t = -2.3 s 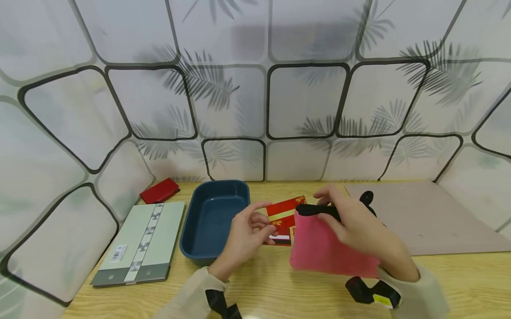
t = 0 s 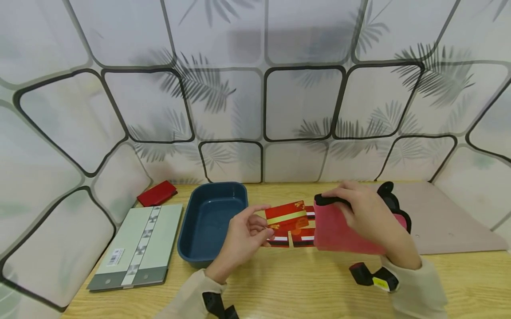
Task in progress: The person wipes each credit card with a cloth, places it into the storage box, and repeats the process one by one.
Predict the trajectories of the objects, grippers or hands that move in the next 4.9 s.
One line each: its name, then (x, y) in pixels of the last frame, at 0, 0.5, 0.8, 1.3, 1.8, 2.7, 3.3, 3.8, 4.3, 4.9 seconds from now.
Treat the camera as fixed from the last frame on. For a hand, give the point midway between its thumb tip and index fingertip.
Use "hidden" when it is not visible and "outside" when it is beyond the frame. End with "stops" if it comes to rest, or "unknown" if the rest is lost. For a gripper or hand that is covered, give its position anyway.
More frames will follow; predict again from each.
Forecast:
pink cloth with black trim: (347, 229) (318, 240) (311, 247) (316, 244) (328, 236) (333, 235) (333, 234) (339, 233) (356, 229) (364, 232)
red credit card: (287, 217) (282, 220) (281, 214) (280, 227) (281, 217) (216, 198) (225, 210) stops
left hand: (272, 219) (275, 222) (277, 225) (277, 226) (268, 216) (208, 192) (211, 202) (228, 194) (280, 186) (304, 203)
right hand: (327, 199) (304, 216) (290, 220) (296, 216) (312, 205) (317, 203) (313, 205) (322, 201) (340, 194) (345, 195)

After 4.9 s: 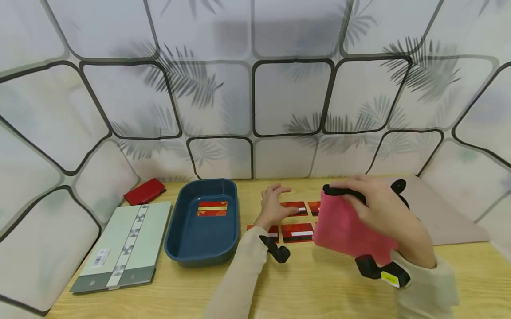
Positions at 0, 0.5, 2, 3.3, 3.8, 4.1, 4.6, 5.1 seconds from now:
pink cloth with black trim: (351, 227) (344, 232) (338, 234) (319, 238) (327, 233) (336, 229) (333, 232) (315, 236)
red credit card: (294, 209) (293, 211) (300, 207) hidden (286, 205) (284, 198) (279, 199) (273, 204)
left hand: (294, 199) (292, 211) (303, 199) (293, 208) (285, 202) (278, 198) (278, 199) (287, 203)
right hand: (334, 190) (325, 198) (318, 201) (300, 204) (312, 199) (321, 192) (317, 194) (299, 201)

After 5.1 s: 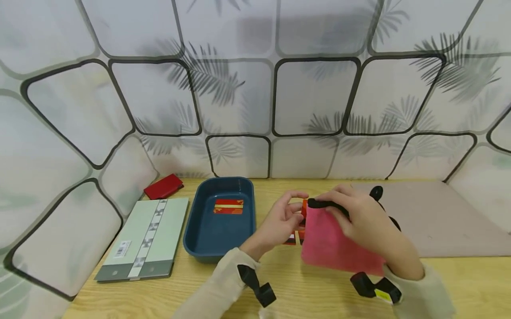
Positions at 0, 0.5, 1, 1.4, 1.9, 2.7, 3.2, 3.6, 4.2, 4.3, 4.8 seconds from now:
pink cloth with black trim: (337, 240) (334, 239) (341, 237) (351, 233) (360, 231) (347, 235) (336, 232) (333, 233) (333, 235) (333, 235) (348, 233)
left hand: (307, 205) (310, 208) (307, 205) (302, 201) (297, 195) (293, 196) (303, 200) (308, 203) (305, 205) (304, 205) (300, 205)
right hand: (321, 204) (319, 203) (326, 200) (337, 195) (353, 191) (340, 199) (327, 200) (323, 201) (321, 201) (321, 200) (336, 197)

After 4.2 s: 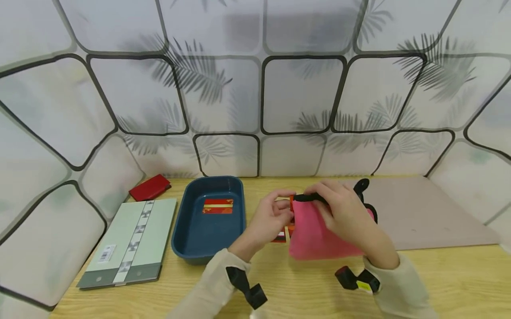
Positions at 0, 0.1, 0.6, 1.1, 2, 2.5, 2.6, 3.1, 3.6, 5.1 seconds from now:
pink cloth with black trim: (323, 231) (322, 231) (337, 229) (357, 227) (328, 234) (318, 234) (318, 234) (318, 236) (333, 230) (343, 224)
red credit card: (291, 202) (291, 202) (301, 206) (298, 199) (292, 203) hidden hidden hidden (297, 204) (288, 186)
left hand: (295, 203) (294, 202) (290, 202) (282, 198) (288, 203) (294, 204) (294, 203) (294, 203) (290, 200) (275, 192)
right hand: (310, 198) (310, 197) (325, 194) (338, 194) (314, 202) (304, 200) (304, 199) (304, 199) (321, 192) (333, 185)

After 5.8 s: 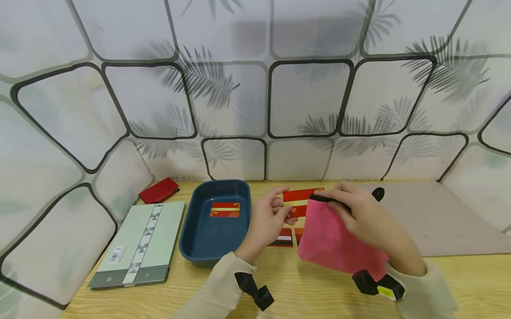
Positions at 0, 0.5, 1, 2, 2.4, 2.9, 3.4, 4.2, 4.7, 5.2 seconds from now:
pink cloth with black trim: (339, 237) (329, 237) (328, 243) (342, 238) (353, 233) (365, 231) (349, 243) (324, 245) (332, 241) (338, 236)
red credit card: (300, 202) (297, 204) (299, 207) (304, 213) (309, 209) (308, 204) (305, 204) (299, 204) (298, 214) (301, 215)
left hand: (291, 196) (296, 203) (302, 210) (299, 208) (297, 206) (293, 201) (292, 201) (299, 208) stops
right hand: (321, 200) (313, 204) (312, 209) (330, 201) (342, 195) (350, 196) (333, 208) (310, 210) (317, 206) (326, 202)

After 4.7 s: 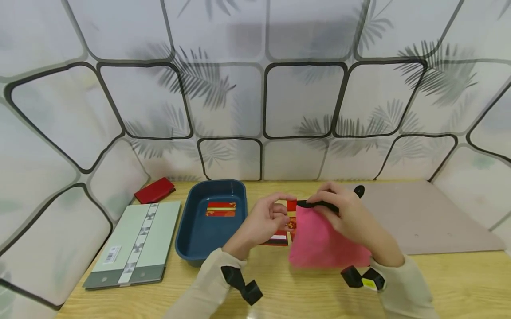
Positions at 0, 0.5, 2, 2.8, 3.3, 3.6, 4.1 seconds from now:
pink cloth with black trim: (326, 240) (332, 235) (356, 236) (316, 238) (325, 238) (336, 231) (350, 227)
red credit card: (292, 214) (296, 214) (303, 210) (290, 205) (291, 215) (297, 213) (302, 209)
right hand: (311, 206) (320, 202) (341, 198) (303, 208) (309, 206) (321, 199) (334, 194)

